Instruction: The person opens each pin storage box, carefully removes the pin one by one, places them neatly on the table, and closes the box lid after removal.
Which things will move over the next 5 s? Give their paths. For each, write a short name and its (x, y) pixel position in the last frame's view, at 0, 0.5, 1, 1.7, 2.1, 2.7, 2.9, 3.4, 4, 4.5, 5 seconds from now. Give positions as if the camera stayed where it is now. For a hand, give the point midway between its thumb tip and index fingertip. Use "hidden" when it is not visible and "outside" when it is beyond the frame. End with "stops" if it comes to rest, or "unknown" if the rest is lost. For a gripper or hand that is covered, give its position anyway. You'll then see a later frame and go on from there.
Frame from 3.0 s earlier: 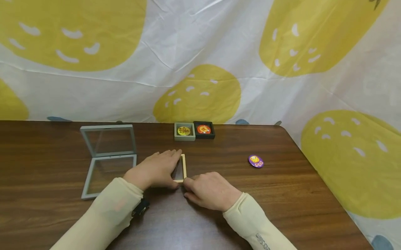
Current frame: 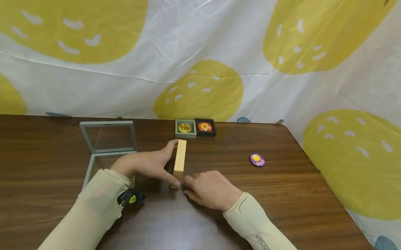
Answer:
yellow pin storage box: (179, 164) (181, 174) (182, 173) (186, 172) (185, 166) (182, 160) (182, 159) (180, 171) (179, 167) (184, 164) (185, 168)
left hand: (179, 157) (177, 159) (188, 160) (193, 161) (194, 150) (188, 141) (186, 141) (187, 146) (183, 158) (187, 156) (184, 167)
right hand: (186, 185) (189, 185) (190, 187) (191, 186) (185, 189) (186, 189) (185, 189) (183, 187) (189, 176) (189, 161) (188, 165)

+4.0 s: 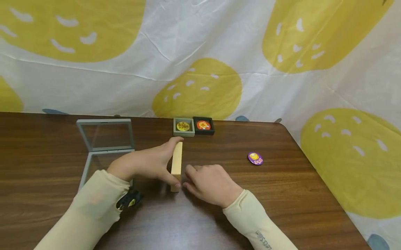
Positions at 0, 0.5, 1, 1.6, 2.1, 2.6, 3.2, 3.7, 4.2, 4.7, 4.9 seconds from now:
yellow pin storage box: (177, 166) (182, 162) (183, 166) (185, 167) (185, 168) (186, 169) (186, 170) (186, 171) (186, 172) (186, 173) (188, 178)
left hand: (181, 157) (185, 155) (182, 166) (183, 167) (183, 168) (184, 169) (184, 171) (183, 172) (183, 173) (184, 174) (186, 176)
right hand: (187, 175) (187, 160) (186, 164) (187, 160) (190, 159) (188, 158) (189, 157) (189, 159) (188, 162) (190, 162) (191, 163)

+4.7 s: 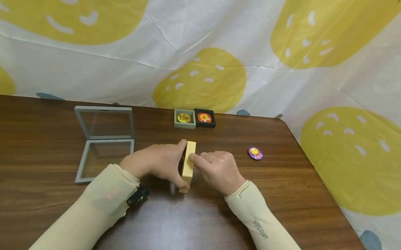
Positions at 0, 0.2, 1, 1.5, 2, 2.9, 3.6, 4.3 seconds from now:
yellow pin storage box: (187, 167) (189, 172) (189, 177) (189, 175) (191, 165) stops
left hand: (185, 168) (187, 170) (189, 174) (190, 172) (190, 161) (189, 168) (185, 164) (183, 162)
right hand: (192, 156) (194, 158) (192, 159) (196, 163) (194, 156) (191, 160) (202, 159) (199, 150)

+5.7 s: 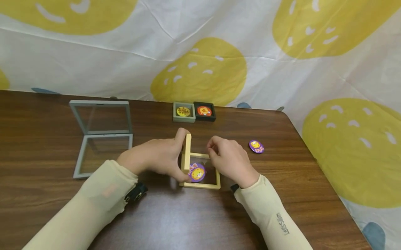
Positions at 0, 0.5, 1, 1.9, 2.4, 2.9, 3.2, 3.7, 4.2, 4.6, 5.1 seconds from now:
yellow pin storage box: (197, 166) (189, 165) (189, 165) (196, 165) (196, 166) (196, 165) (196, 166) (196, 166) (196, 166) (189, 164) (189, 164)
purple round pin: (197, 172) (196, 171) (196, 172) (221, 153) (267, 143) (275, 144) (272, 150) stops
right hand: (205, 149) (190, 170) (190, 173) (216, 152) (256, 141) (265, 143) (262, 148) (262, 145) (210, 149) (188, 171) (188, 171)

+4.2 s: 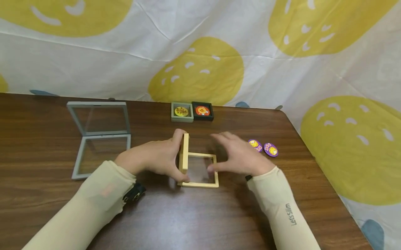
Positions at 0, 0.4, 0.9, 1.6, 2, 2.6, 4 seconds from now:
yellow pin storage box: (194, 165) (187, 163) (188, 163) (187, 163) (188, 162) (195, 155) (147, 137)
left hand: (185, 156) (186, 154) (186, 154) (187, 153) (189, 152) (175, 154) (151, 152)
right hand: (209, 149) (187, 171) (186, 171) (185, 170) (185, 170) (196, 166) (189, 163)

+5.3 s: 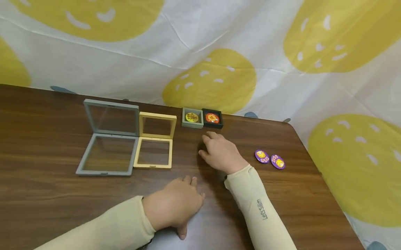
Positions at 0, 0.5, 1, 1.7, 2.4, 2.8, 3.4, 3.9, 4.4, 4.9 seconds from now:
small gray-green box with yellow pin: (192, 118) (192, 120) (198, 139) (209, 160) (208, 170) (207, 169) (208, 173) (207, 172) (207, 170) (202, 173)
left hand: (193, 210) (193, 210) (193, 210) (189, 212) (192, 209) (193, 208) (190, 186) (189, 189) (196, 186) (201, 179)
right hand: (197, 142) (188, 136) (195, 160) (199, 179) (212, 166) (207, 169) (210, 173) (211, 170) (217, 167) (215, 166)

